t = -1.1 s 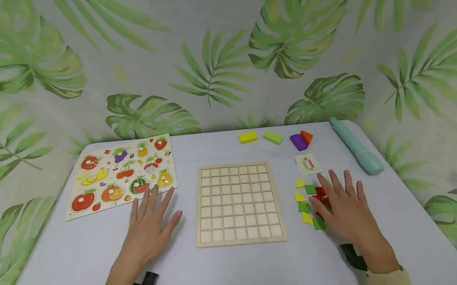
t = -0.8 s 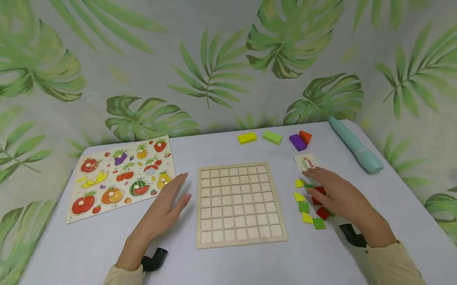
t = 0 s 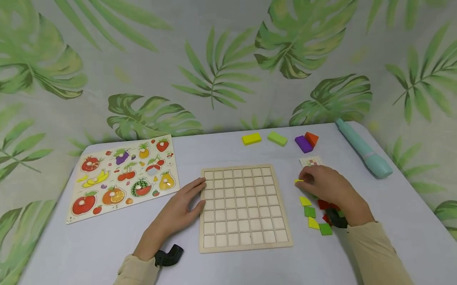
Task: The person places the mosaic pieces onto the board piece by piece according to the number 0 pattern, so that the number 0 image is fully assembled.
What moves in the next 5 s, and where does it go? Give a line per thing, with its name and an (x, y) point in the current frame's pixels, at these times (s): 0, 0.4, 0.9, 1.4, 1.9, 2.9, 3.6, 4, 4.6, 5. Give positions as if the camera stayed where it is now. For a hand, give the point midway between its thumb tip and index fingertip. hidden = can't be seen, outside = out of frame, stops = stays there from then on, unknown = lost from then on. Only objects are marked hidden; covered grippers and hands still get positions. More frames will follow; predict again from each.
yellow trapezoid mosaic tile: (299, 182) (300, 185) (297, 184) (289, 179) (256, 177) (230, 182) stops
right hand: (300, 183) (300, 186) (296, 185) (288, 181) (256, 179) (232, 183) (246, 179) (267, 180) (298, 177) (316, 179)

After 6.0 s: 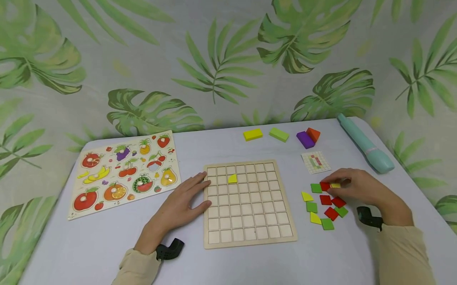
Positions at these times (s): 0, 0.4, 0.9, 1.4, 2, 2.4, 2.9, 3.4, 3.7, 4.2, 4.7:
red square mosaic tile: (325, 186) (315, 181) (295, 178) (273, 173) (251, 173) (243, 176) stops
right hand: (325, 187) (318, 182) (299, 179) (277, 174) (254, 175) (246, 176) (245, 177) (244, 178) (245, 178) (254, 176) (275, 177)

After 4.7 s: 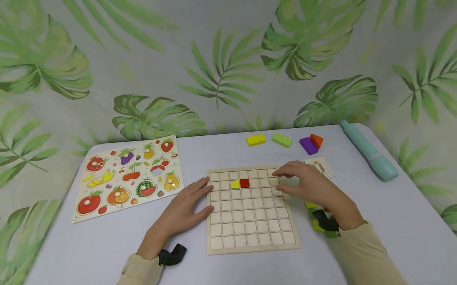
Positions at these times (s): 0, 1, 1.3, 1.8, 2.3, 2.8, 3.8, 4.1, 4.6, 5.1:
pale yellow trapezoid mosaic tile: (339, 194) (339, 194) (339, 194) (339, 193) (340, 191) (337, 188) (293, 171) (280, 174) (259, 180) (253, 184)
right hand: (278, 182) (337, 193) (343, 195) (336, 195) (337, 192) (334, 190) (292, 172) (279, 175) (259, 181) (255, 184)

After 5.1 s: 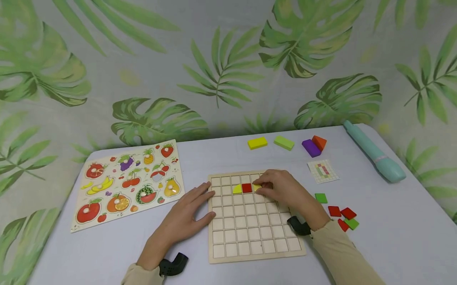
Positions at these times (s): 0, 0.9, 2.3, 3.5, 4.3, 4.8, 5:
red square mosaic tile: (334, 211) hidden (336, 211) (323, 194) (280, 189) (264, 194) (262, 196)
right hand: (258, 188) (277, 185) (333, 201) (322, 196) (281, 191) (264, 195) (263, 197)

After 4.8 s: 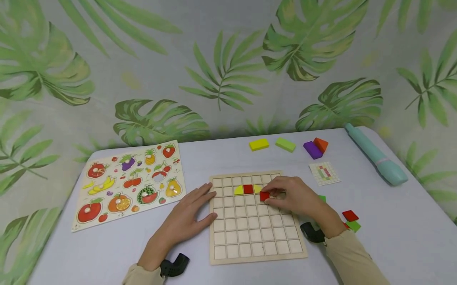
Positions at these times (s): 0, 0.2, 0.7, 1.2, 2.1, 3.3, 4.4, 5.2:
red square mosaic tile: (350, 215) (350, 215) (350, 215) (350, 215) (350, 215) hidden (350, 217) (339, 207)
right hand: (265, 197) (264, 198) (263, 203) (264, 202) (274, 198) (336, 205) (352, 216) (338, 210)

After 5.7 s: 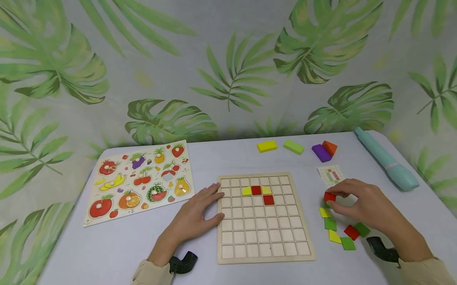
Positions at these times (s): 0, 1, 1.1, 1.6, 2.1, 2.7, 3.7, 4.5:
red square mosaic tile: (330, 198) (282, 204) (278, 206) (271, 210) stops
right hand: (330, 199) (283, 205) (279, 207) (274, 212) (273, 213) (298, 207) (352, 231) (348, 228)

